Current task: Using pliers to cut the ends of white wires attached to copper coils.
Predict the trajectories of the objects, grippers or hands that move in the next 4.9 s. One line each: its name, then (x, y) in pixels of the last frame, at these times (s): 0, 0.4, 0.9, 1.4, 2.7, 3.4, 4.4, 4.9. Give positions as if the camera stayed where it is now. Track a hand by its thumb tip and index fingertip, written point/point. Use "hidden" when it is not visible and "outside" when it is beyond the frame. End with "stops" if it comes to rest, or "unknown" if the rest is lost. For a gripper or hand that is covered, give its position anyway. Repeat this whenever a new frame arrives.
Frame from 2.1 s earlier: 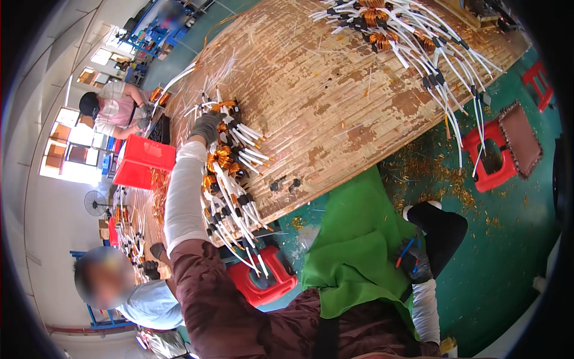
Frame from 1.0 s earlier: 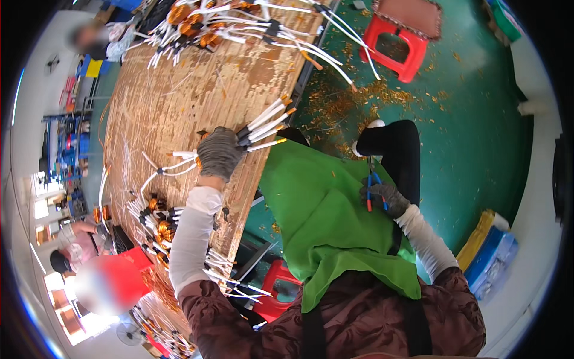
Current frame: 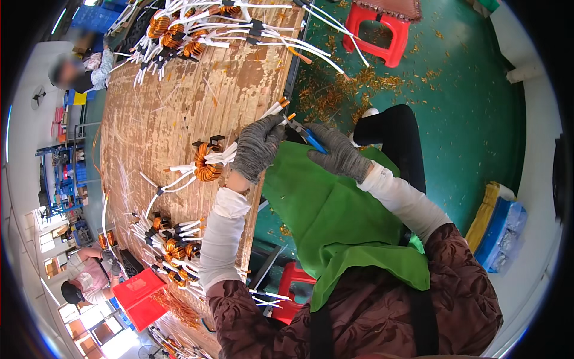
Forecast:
blue and red handled cutting pliers: (307, 136) (305, 142) (307, 126) (333, 143) (291, 116) (292, 116) (341, 124) (296, 117)
left hand: (281, 128)/(284, 122) (282, 127)/(280, 121) (281, 130)/(284, 126) (310, 140)/(300, 135) (263, 115)/(265, 108) (263, 120)/(266, 116) (278, 112)/(269, 100) (270, 112)/(269, 107)
right hand: (312, 156)/(310, 127) (313, 157)/(303, 133) (318, 134)/(301, 106) (327, 159)/(319, 142) (304, 129)/(295, 100) (301, 121)/(285, 92) (342, 139)/(337, 124) (306, 129)/(294, 103)

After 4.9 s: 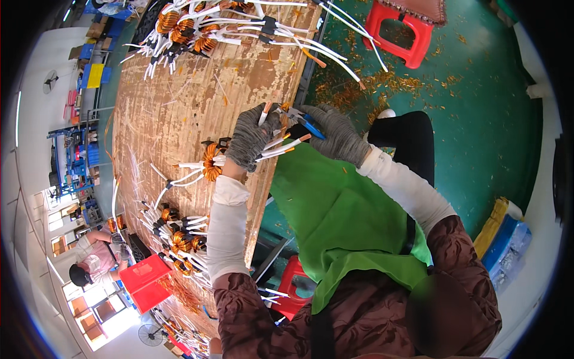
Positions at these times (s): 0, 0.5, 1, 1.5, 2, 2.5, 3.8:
blue and red handled cutting pliers: (307, 123) (306, 132) (307, 127) (334, 137) (363, 151) (348, 166) (353, 154)
left hand: (280, 117)/(281, 110) (280, 120)/(281, 119) (284, 127)/(286, 125) (313, 135)/(302, 131) (281, 174)/(278, 159) (283, 175)/(281, 152) (211, 167)/(201, 155)
right hand: (316, 136)/(306, 108) (316, 153)/(300, 124) (318, 143)/(303, 116) (330, 151)/(322, 138) (362, 158)/(354, 153) (345, 180)/(342, 162) (349, 168)/(348, 160)

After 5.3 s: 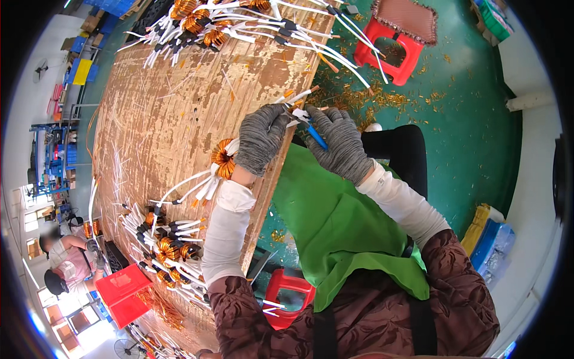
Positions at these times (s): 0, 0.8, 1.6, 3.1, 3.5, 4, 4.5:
blue and red handled cutting pliers: (310, 127) (312, 119) (326, 148) (311, 132) (313, 117) (322, 143) (349, 138)
left hand: (286, 118)/(287, 110) (281, 120)/(283, 114) (316, 138)/(300, 125) (287, 113)/(291, 111) (286, 116)/(289, 113) (311, 132)/(303, 124) (286, 110)/(285, 97)
right hand: (317, 139)/(315, 108) (324, 125)/(302, 93) (325, 163)/(316, 142) (315, 156)/(300, 133) (322, 125)/(309, 89) (327, 159)/(313, 138) (348, 151)/(339, 129)

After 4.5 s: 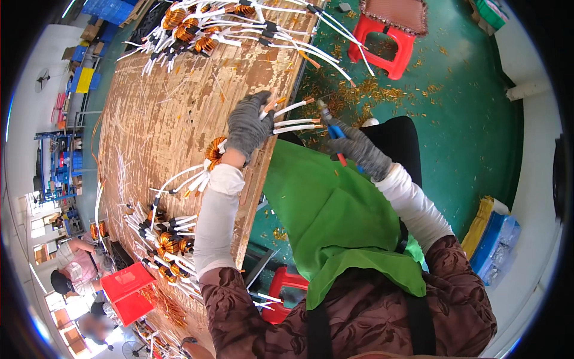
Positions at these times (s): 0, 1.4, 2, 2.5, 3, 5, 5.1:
copper coil with white wires: (218, 153) (219, 154) (227, 157) (224, 154) (232, 157) (190, 161) (192, 155)
blue and red handled cutting pliers: (335, 131) (284, 111) (289, 102) (317, 100) (371, 141) (364, 173) (369, 166)
left hand: (273, 107)/(271, 95) (266, 104)/(266, 106) (260, 110)/(266, 107) (286, 108)/(282, 107) (285, 128)/(264, 92) (172, 177)/(167, 180) (160, 145)/(157, 142)
right hand: (333, 143)/(325, 123) (293, 117)/(282, 97) (301, 109)/(272, 82) (312, 116)/(304, 104) (385, 156)/(366, 144) (363, 181)/(357, 176) (362, 175)/(361, 170)

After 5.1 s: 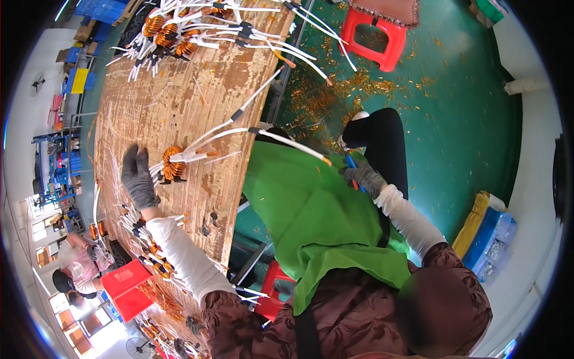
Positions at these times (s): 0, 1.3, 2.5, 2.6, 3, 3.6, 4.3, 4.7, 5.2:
blue and red handled cutting pliers: (351, 163) (349, 126) (357, 107) (354, 103) (341, 96) (339, 95) (346, 126) (370, 124) (398, 110)
left hand: (142, 156)/(140, 152) (303, 72)/(304, 57) (306, 75)/(312, 67) (310, 79)/(316, 72) (310, 79)/(316, 72) (310, 88)/(314, 78) (327, 108)/(326, 102) (342, 122)/(328, 116) (270, 65)/(262, 58)
right hand: (343, 173)/(343, 168) (349, 145)/(348, 126) (371, 126)/(374, 89) (365, 123)/(369, 86) (345, 110)/(349, 76) (348, 108)/(344, 66) (346, 142)/(344, 141) (362, 130)/(357, 125) (399, 121)/(402, 95)

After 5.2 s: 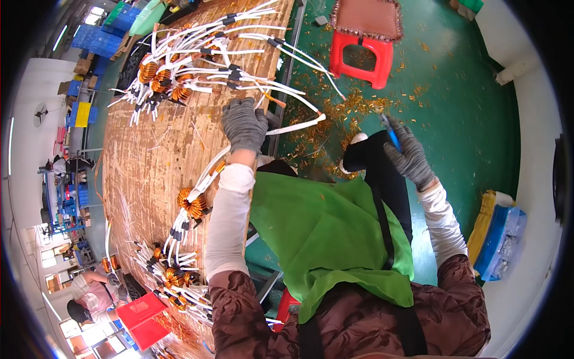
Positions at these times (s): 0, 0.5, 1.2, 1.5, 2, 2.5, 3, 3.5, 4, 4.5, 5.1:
copper coil with white wires: (191, 202) (191, 202) (188, 209) (188, 208) (190, 200) (209, 200) (209, 191) (208, 195) (204, 195) (209, 198) (208, 197)
blue and red handled cutting pliers: (392, 135) (352, 126) (330, 163) (343, 191) (319, 189) (313, 189) (295, 178) (280, 167) (277, 160) (249, 175) (275, 173)
left hand: (266, 104)/(258, 98) (277, 125)/(282, 114) (318, 153)/(323, 144) (301, 146)/(306, 145) (212, 182)/(208, 175) (232, 173)/(231, 167) (250, 163)/(251, 156) (247, 158)/(250, 152) (248, 161)/(253, 154) (238, 150)/(241, 145) (267, 162)/(255, 162)
right hand: (393, 145)/(394, 119) (358, 145)/(353, 107) (355, 184)/(320, 165) (367, 214)/(338, 191) (332, 210)/(315, 187) (321, 212)/(309, 183) (309, 196)/(295, 167) (292, 177)/(279, 151) (288, 164)/(265, 148) (254, 181)/(246, 176) (275, 181)/(269, 173)

